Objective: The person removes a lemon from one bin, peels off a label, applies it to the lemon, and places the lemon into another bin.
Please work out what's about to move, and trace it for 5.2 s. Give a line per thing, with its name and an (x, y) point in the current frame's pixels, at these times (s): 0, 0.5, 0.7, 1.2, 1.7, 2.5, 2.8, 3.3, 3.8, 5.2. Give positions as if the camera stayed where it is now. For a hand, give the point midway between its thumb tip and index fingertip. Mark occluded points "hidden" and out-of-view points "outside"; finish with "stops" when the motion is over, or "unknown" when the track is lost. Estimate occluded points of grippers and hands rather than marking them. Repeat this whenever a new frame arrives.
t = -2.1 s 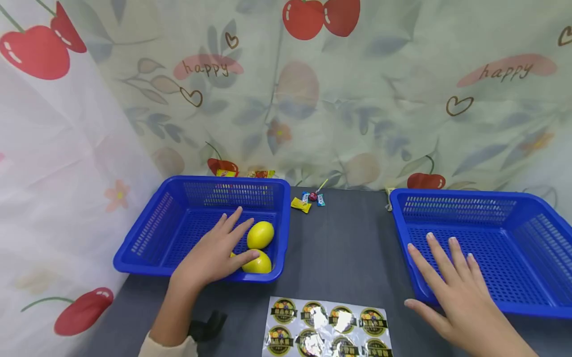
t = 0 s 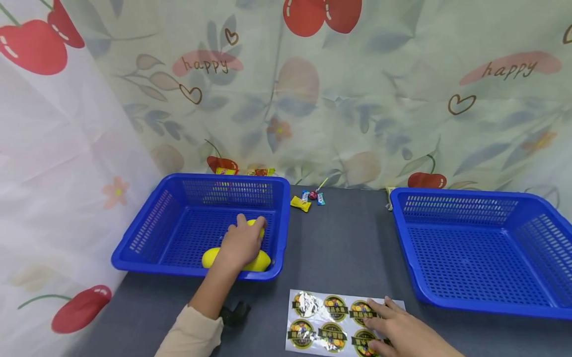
yellow lemon: (256, 230) (291, 220) (313, 233) (325, 253) (320, 253) stops
round black and gold label: (305, 304) (305, 304) (305, 304) (305, 304) (305, 304) (305, 304) (305, 304) (310, 300) (310, 306) (321, 280)
left hand: (266, 225) (298, 212) (319, 224) (333, 245) (326, 242) (312, 283) (310, 298) (310, 295) (310, 300) (321, 268)
right hand: (362, 331) (362, 331) (361, 332) (362, 331) (362, 331) (363, 333) (363, 332) (362, 333) (362, 332) (342, 275)

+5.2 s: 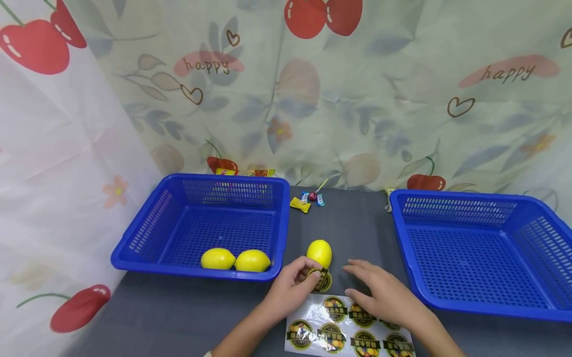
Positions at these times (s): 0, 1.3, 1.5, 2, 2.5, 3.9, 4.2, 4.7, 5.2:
yellow lemon: (319, 255) (320, 255) (321, 255) (324, 257) (328, 261) (324, 261) stops
round black and gold label: (319, 280) (310, 242) (308, 243) (307, 244) (320, 249) (321, 254) stops
left hand: (320, 269) (307, 239) (309, 238) (312, 238) (317, 238) stops
right hand: (341, 276) (314, 250) (316, 251) (318, 253) (325, 256) (320, 258) (321, 254) (323, 245) (323, 245)

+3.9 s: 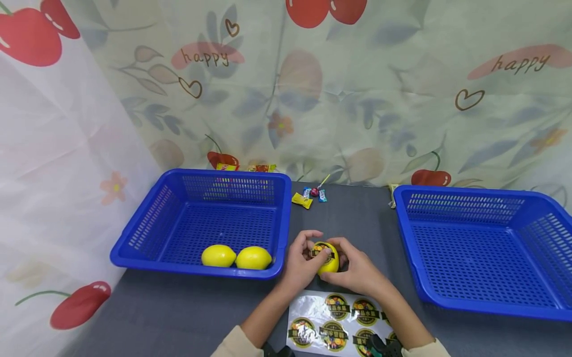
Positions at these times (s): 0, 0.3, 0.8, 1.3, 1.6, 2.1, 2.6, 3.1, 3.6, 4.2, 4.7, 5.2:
left hand: (323, 239) (323, 239) (323, 239) (320, 239) (317, 241) (317, 243) stops
right hand: (322, 256) (323, 251) (325, 242) stops

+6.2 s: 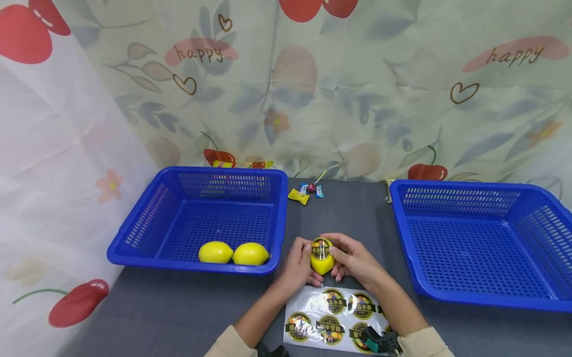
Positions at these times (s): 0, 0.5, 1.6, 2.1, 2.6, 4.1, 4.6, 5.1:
yellow lemon: (322, 256) (321, 256) (330, 249) (342, 232) (401, 187) (414, 220) stops
round black and gold label: (321, 248) (320, 248) (332, 244) (344, 227) (403, 182) (411, 213) stops
left hand: (312, 243) (311, 244) (314, 246) (315, 246) (316, 246) (319, 250) (320, 251) (322, 254)
right hand: (324, 240) (324, 239) (323, 243) (334, 226) (388, 184) (403, 217) (403, 216) (399, 231)

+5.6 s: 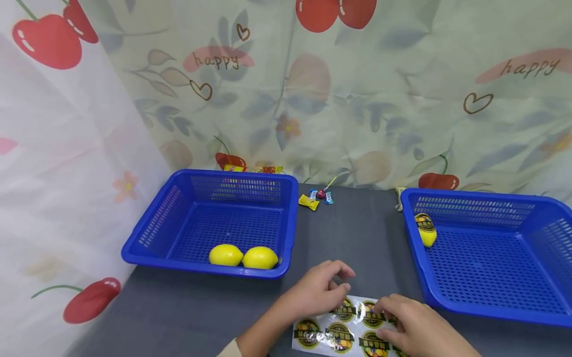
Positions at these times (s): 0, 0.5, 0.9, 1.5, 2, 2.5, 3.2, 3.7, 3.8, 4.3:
yellow lemon: (260, 258) (260, 258) (264, 254) (265, 253) (266, 252) (266, 253) (272, 228) (294, 221) (315, 233) (337, 258)
left hand: (349, 277) (270, 236) (271, 245) (271, 250) (273, 247) (275, 249) (277, 226) (300, 221) (317, 231) (340, 255)

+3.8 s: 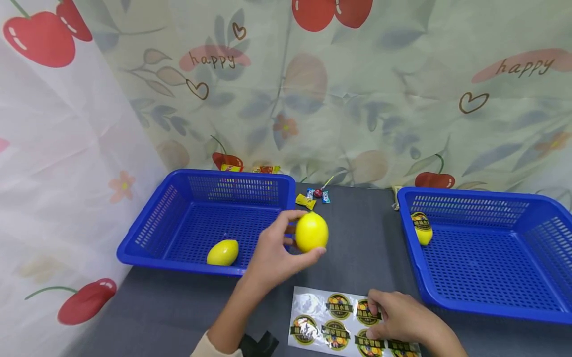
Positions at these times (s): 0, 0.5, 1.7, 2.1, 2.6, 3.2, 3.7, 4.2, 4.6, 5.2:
yellow lemon: (312, 233) (335, 257) (327, 256) (330, 258) (329, 259) (325, 260) stops
left hand: (314, 231) (337, 254) (332, 250) (335, 253) (333, 252) (329, 251) (327, 254) (337, 301) (333, 304) (333, 306)

